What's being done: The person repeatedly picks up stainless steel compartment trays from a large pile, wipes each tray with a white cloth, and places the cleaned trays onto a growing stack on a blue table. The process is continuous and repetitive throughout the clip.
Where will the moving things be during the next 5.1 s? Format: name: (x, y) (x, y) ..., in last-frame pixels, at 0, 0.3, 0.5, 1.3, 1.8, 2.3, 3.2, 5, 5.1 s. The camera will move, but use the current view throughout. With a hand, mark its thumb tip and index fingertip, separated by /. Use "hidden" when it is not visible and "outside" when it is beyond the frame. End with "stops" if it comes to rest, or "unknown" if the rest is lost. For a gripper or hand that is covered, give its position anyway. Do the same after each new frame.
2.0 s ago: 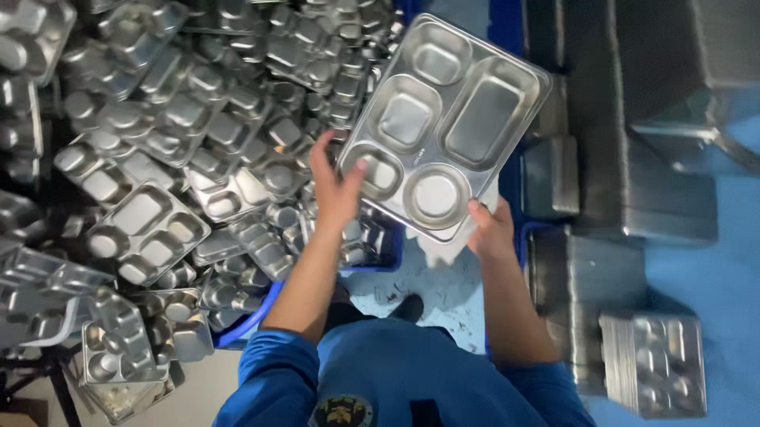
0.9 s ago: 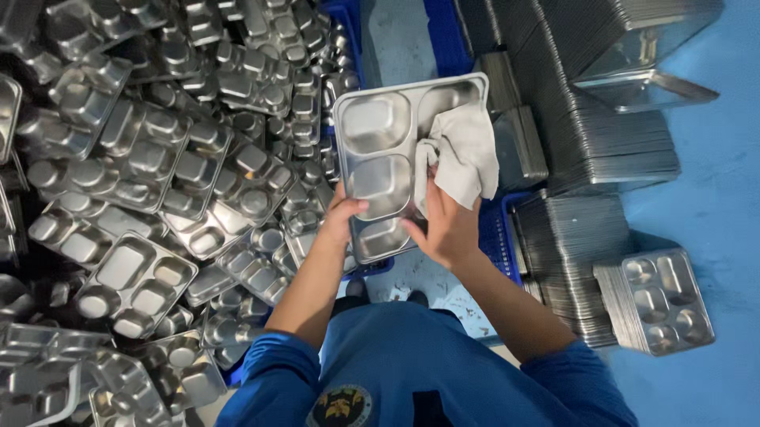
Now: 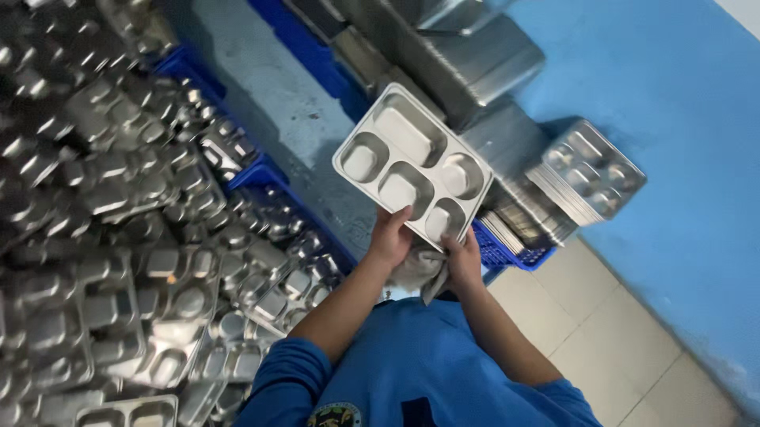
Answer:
white cloth: (424, 270) (496, 280) (532, 284) (459, 213) (275, 328) (261, 408) outside (261, 320) (246, 343)
steel compartment tray: (412, 166) (458, 211) (489, 226) (555, 168) stops
steel compartment tray: (126, 414) (126, 414) (126, 414) (126, 414) (126, 414) (126, 414) outside (230, 376) (260, 334)
left hand: (405, 212)/(395, 186) (417, 204)/(421, 197) (459, 212)/(463, 200) (450, 219)/(451, 205) (288, 329)/(273, 312) outside outside outside/(179, 412) (263, 407)/(208, 376)
right hand: (449, 235)/(451, 219) (521, 250)/(520, 233) (557, 255)/(560, 244) (474, 208)/(460, 187) (326, 302)/(305, 289) (273, 392)/(266, 395) outside (264, 334)/(242, 308) (271, 366)/(239, 340)

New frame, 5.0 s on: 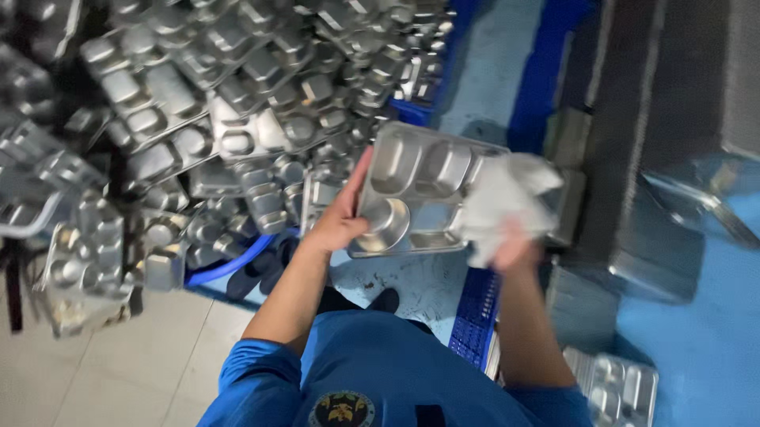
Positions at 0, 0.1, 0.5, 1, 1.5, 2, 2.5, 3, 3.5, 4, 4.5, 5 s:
white cloth: (508, 202) (464, 194) (499, 235) (480, 276) outside outside outside (480, 340) (390, 295) (359, 238) (310, 190) (298, 183)
steel compartment tray: (425, 192) (474, 203) (512, 215) (574, 171) (578, 354) (592, 409) outside stops
steel compartment tray: (234, 65) (234, 65) (234, 65) (234, 65) (234, 65) (234, 65) (234, 65) (234, 65) (234, 65) (234, 65) (234, 65) (234, 98)
left hand: (366, 230)/(372, 155) (404, 242)/(422, 170) (438, 240)/(472, 181) (498, 225)/(493, 167) (599, 294)/(606, 289) (600, 380)/(598, 365) (584, 384)/(593, 351) (477, 338)/(486, 329) (387, 286)/(404, 279) (311, 256)/(319, 250) (233, 185)/(242, 183) (229, 146)/(239, 142)
right hand: (500, 212)/(506, 175) (444, 230)/(465, 186) (539, 231)/(518, 210) (534, 275)/(527, 263) outside outside outside/(583, 424) (499, 323)/(497, 307) (395, 295)/(392, 284) (367, 235)/(353, 233) (319, 187)/(309, 183) (305, 182)/(302, 178)

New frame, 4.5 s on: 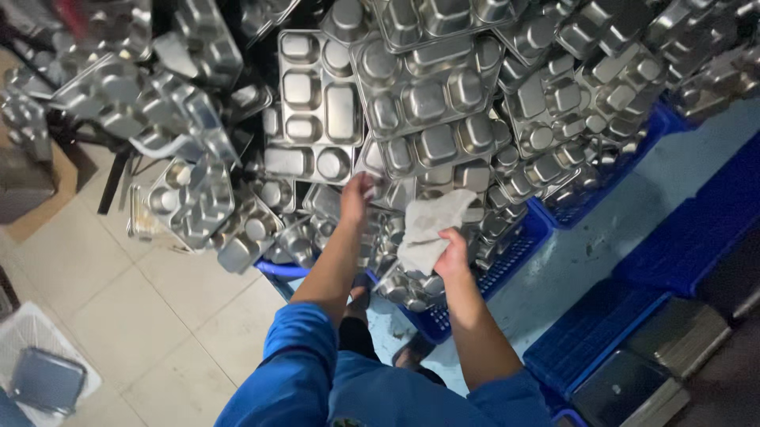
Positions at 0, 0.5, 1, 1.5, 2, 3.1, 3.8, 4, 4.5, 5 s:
white cloth: (430, 228) (420, 211) (431, 219) (497, 241) (529, 351) outside outside outside outside (436, 328)
steel compartment tray: (427, 85) (432, 115) (432, 148) (464, 156) (508, 231) (542, 420) outside stops
left hand: (358, 175)/(366, 174) (378, 133)/(389, 133) (373, 170)/(387, 172) (395, 183)/(400, 187) (462, 317)/(463, 284) outside outside outside outside (450, 373)/(470, 353)
right hand: (442, 233)/(431, 218) (429, 216)/(427, 207) (441, 219)/(435, 209) (506, 255)/(496, 228) (546, 349)/(547, 304) outside outside outside outside (470, 332)/(460, 322)

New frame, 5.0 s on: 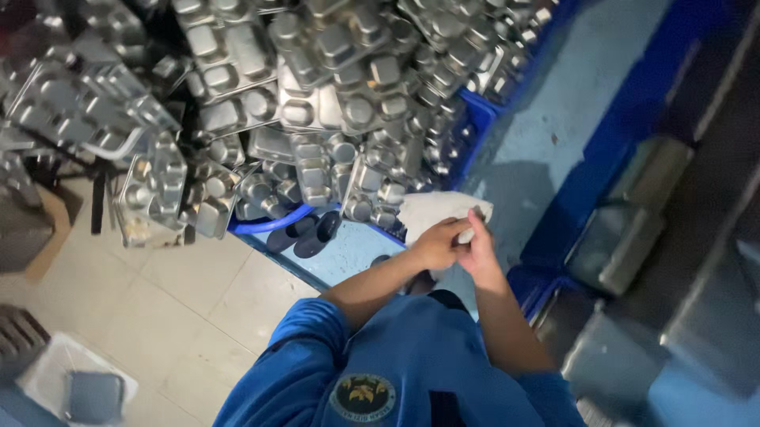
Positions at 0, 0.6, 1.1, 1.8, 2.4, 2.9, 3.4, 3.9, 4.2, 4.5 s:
white cloth: (439, 216) (378, 146) (362, 143) (428, 137) (520, 355) outside outside (483, 406) (469, 302) (386, 244)
steel compartment tray: (330, 42) (330, 42) (343, 41) (442, 82) (514, 258) (473, 394) outside stops
left hand: (464, 246)/(475, 221) (321, 135)/(327, 135) (301, 77)/(314, 76) (408, 126)/(408, 125) (473, 201)/(483, 204) (495, 370)/(495, 366) outside/(537, 415) (482, 404)/(494, 402) (469, 321)/(479, 307) (388, 229)/(399, 232)
right hand: (472, 211)/(462, 209) (396, 127)/(380, 131) (384, 128)/(371, 129) (433, 115)/(432, 107) (517, 327)/(528, 323) outside outside (498, 426)/(497, 423) (468, 340)/(482, 327) (403, 252)/(401, 244)

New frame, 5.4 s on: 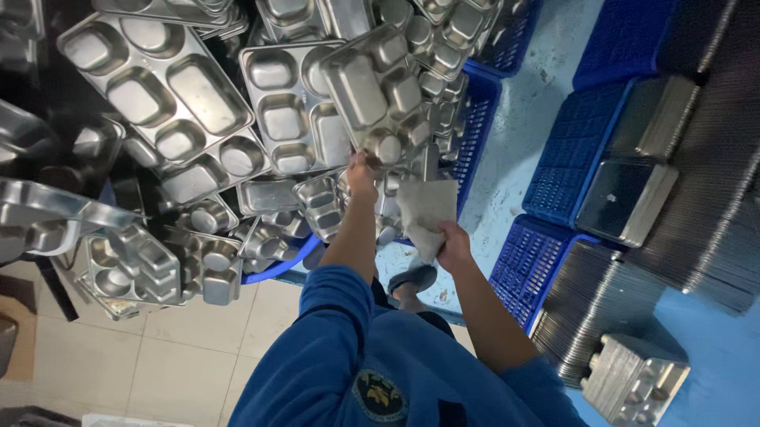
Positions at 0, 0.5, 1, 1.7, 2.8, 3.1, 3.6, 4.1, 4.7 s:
white cloth: (426, 213) (469, 190) (568, 259) outside outside outside outside outside outside
steel compartment tray: (378, 97) (456, 120) (528, 153) (609, 252) (619, 296) (586, 344) (646, 388) (593, 423) (580, 360)
left hand: (359, 148)/(368, 148) (427, 183)/(432, 196) (490, 234)/(504, 237) (558, 316)/(548, 322) (642, 336)/(662, 295) (646, 354)/(658, 341) outside/(674, 422) outside outside/(633, 410)
right hand: (442, 222)/(436, 215) (439, 205)/(464, 170) (597, 247)/(599, 235) outside outside outside outside outside outside

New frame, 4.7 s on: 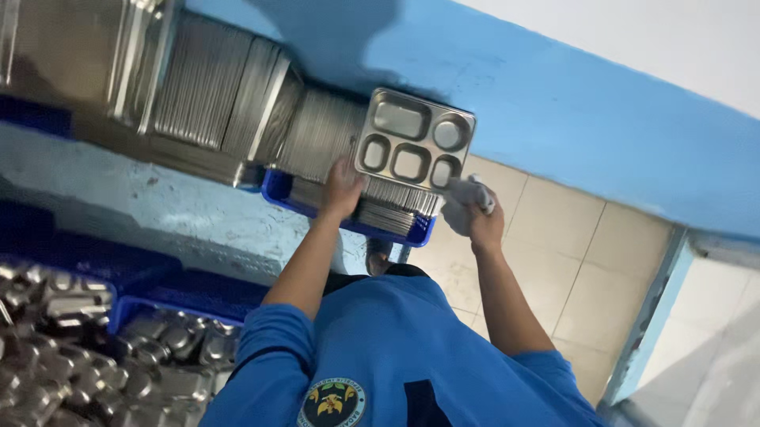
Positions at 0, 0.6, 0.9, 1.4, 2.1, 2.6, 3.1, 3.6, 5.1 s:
white cloth: (465, 202) (240, 313) (183, 425) outside (165, 401) (134, 416) outside outside outside
steel compartment tray: (161, 361) (161, 361) (161, 361) (161, 361) (161, 361) (154, 378) outside outside (49, 401)
left hand: (369, 176)/(349, 154) (234, 334)/(197, 315) outside outside outside outside/(148, 422) outside outside outside
right hand: (466, 202)/(472, 184) (239, 302)/(232, 291) (189, 410)/(176, 401) outside (158, 401)/(163, 393) outside/(142, 422) outside outside (78, 425)/outside

